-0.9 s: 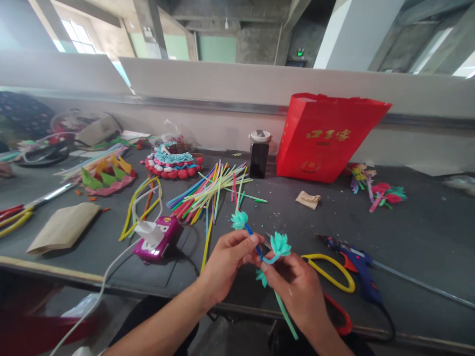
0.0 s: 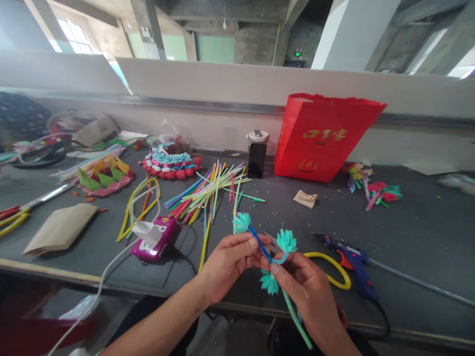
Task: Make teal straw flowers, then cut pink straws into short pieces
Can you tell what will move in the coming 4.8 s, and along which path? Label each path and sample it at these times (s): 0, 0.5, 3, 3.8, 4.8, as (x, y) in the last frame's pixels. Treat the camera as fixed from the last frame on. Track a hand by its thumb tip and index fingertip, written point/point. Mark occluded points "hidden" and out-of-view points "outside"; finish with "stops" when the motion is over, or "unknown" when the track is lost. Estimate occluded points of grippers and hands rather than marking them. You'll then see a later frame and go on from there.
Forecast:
teal straw flower sprig: (270, 260) (287, 262) (261, 235) (257, 264) (259, 268)
scissors with red and yellow handles: (310, 272) (310, 272) (293, 288) (303, 294) (303, 297)
left hand: (259, 242)/(271, 242) (249, 251)/(251, 247) (247, 246)/(246, 244) (244, 263)/(248, 266) (245, 266)/(248, 269)
right hand: (272, 264)/(272, 265) (290, 269)/(289, 268) (305, 307)/(294, 273) (316, 307)/(300, 279) (321, 310)/(302, 284)

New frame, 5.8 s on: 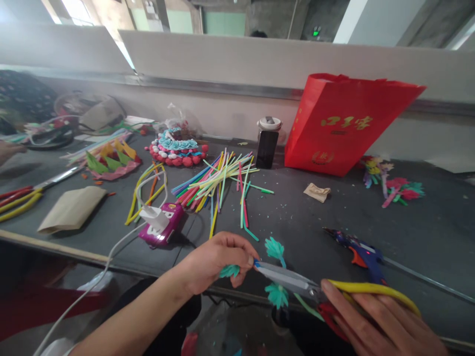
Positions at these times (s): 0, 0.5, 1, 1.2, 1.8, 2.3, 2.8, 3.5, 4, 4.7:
teal straw flower sprig: (269, 270) (271, 256) (268, 259) (272, 237) (264, 221) (263, 224) (266, 223) (268, 233) (268, 239) (269, 249)
scissors with red and yellow handles: (325, 300) (313, 291) (314, 292) (323, 284) (309, 284) (309, 286) (312, 294) (312, 289) (310, 294) (311, 304)
left hand: (253, 263)/(259, 264) (255, 251)/(257, 254) (257, 258)/(258, 258) (258, 247)/(257, 243) (261, 242)/(257, 233) (263, 244)/(258, 235) (264, 244)/(259, 237) (261, 247)/(258, 241) (259, 252)/(256, 247) (258, 258)/(256, 257)
right hand: (338, 306)/(321, 288) (323, 300)/(307, 272) (323, 302)/(309, 274) (321, 299)/(316, 268) (309, 299)/(310, 267) (311, 302)/(310, 269) (308, 304)/(305, 276) (319, 302)/(311, 271) (320, 305)/(308, 275) (322, 315)/(305, 285)

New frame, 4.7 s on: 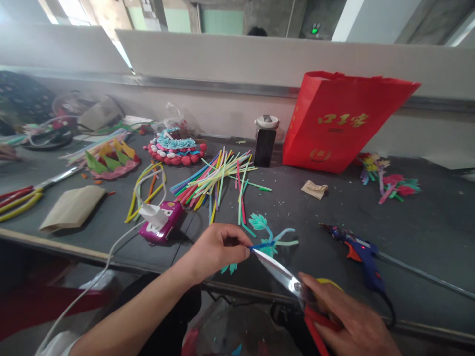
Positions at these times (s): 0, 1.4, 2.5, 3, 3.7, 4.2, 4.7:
teal straw flower sprig: (265, 244) (269, 245) (269, 248) (274, 256) (266, 230) (269, 221) (273, 224)
scissors with red and yellow handles: (306, 297) (312, 295) (307, 300) (311, 301) (317, 304) (305, 294) (302, 286)
left hand: (254, 253)/(252, 252) (256, 252)/(254, 248) (255, 255)/(253, 251) (257, 259)/(254, 258) (255, 238)/(252, 236) (251, 226)/(252, 230) (257, 233)/(262, 228)

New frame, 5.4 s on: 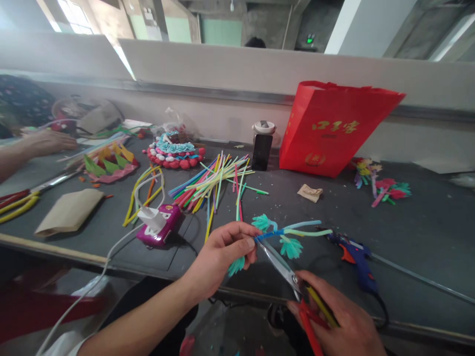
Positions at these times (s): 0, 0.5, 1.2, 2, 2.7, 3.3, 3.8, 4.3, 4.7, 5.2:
teal straw flower sprig: (274, 233) (272, 239) (271, 239) (271, 244) (264, 240) (259, 220) (264, 224) (271, 232) (274, 240) (277, 244)
scissors with red and yellow handles: (301, 290) (301, 288) (301, 287) (301, 297) (300, 296) (305, 285) (325, 265) (341, 269) stops
left hand: (257, 240)/(260, 237) (257, 241)/(260, 238) (257, 242)/(259, 239) (258, 245)/(260, 241) (254, 245)/(260, 234) (243, 229)/(249, 217) (249, 226)/(250, 223) (257, 232)/(261, 230) (260, 239)/(262, 243) (279, 255)/(278, 242)
right hand: (294, 303)/(295, 279) (296, 301)/(294, 275) (297, 302)/(295, 276) (291, 307)/(291, 285) (294, 310)/(287, 286) (300, 298)/(298, 276) (321, 268)/(321, 250) (284, 239)/(276, 236) (287, 247)/(281, 245) (291, 254)/(283, 253)

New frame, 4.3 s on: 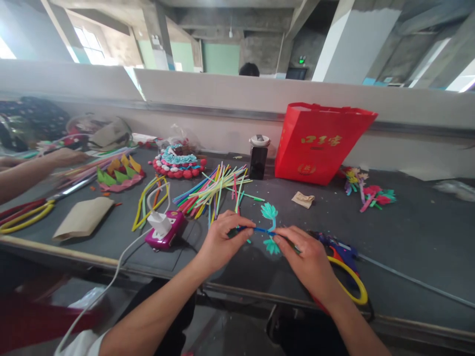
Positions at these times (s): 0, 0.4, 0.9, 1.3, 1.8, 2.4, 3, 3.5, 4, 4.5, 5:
teal straw flower sprig: (266, 231) (268, 240) (271, 243) (264, 247) (274, 228) (268, 236) (272, 228) (274, 231) (262, 234) (274, 243) (273, 242)
left hand: (253, 231)/(257, 229) (256, 238)/(258, 242) (272, 251)/(271, 241) (261, 235)/(260, 243) (260, 242)/(260, 228) (274, 250)/(274, 251) (274, 251)/(260, 227) (273, 243)/(280, 245) (265, 238)/(263, 245) (275, 248)/(276, 263) (274, 246)/(266, 259)
right hand: (276, 238)/(270, 236) (280, 245)/(275, 244) (283, 251)/(277, 250) (275, 252)/(269, 253) (285, 239)/(280, 240) (275, 245)/(271, 246) (281, 242)/(279, 242) (280, 242)/(276, 241) (274, 244)/(269, 243) (278, 245)/(278, 246) (280, 244)/(281, 243)

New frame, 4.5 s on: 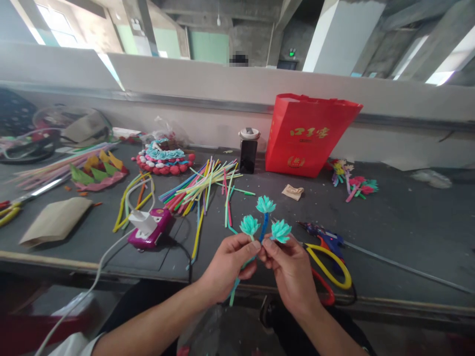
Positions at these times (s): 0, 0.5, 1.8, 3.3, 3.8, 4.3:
teal straw flower sprig: (261, 237) (261, 237) (249, 228) (244, 221) (250, 237) (250, 247)
left hand: (263, 242)/(263, 258) (261, 240)/(254, 254) (251, 231)/(246, 243) (249, 222)/(246, 229) (254, 236)/(252, 244) (237, 254)/(228, 263)
right hand: (265, 239)/(266, 240) (267, 238)/(269, 237) (279, 231)/(276, 249) (249, 244)/(244, 257) (258, 249)/(253, 258) (258, 250)/(257, 238)

